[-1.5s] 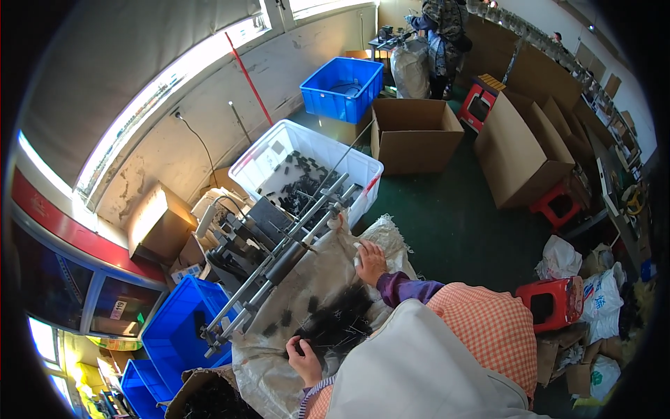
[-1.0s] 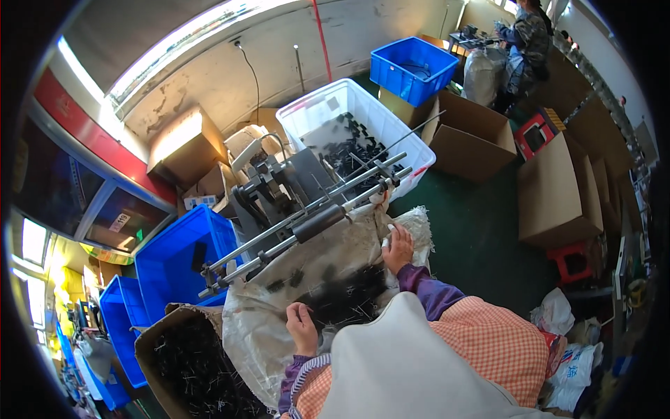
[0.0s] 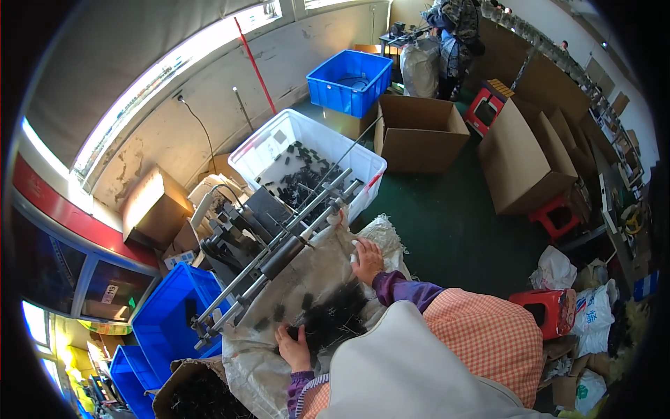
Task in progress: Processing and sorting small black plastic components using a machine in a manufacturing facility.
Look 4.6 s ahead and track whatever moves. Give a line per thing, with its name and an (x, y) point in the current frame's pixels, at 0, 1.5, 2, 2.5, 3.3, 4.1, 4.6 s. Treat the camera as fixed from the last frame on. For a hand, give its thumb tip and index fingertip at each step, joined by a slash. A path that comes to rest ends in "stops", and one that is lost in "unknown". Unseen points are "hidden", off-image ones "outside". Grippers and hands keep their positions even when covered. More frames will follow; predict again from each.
left hand: (301, 327)/(286, 325) (306, 337)/(308, 335) (304, 338)/(306, 338) (295, 330)/(294, 324) (295, 334)/(297, 334) (290, 343)/(293, 341) (292, 344)/(294, 343)

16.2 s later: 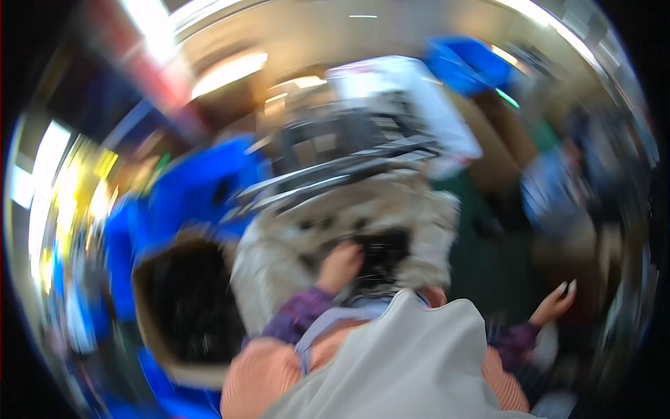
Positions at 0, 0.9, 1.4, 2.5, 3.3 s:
left hand: (361, 255)/(360, 249) (234, 325)/(214, 326) (232, 332)/(215, 337) (260, 338)/(268, 345) (294, 394)/(298, 391)
right hand: (565, 284)/(574, 280) (309, 176)/(300, 155) (308, 178)/(300, 160) (305, 215)/(295, 208) (357, 199)/(349, 193)

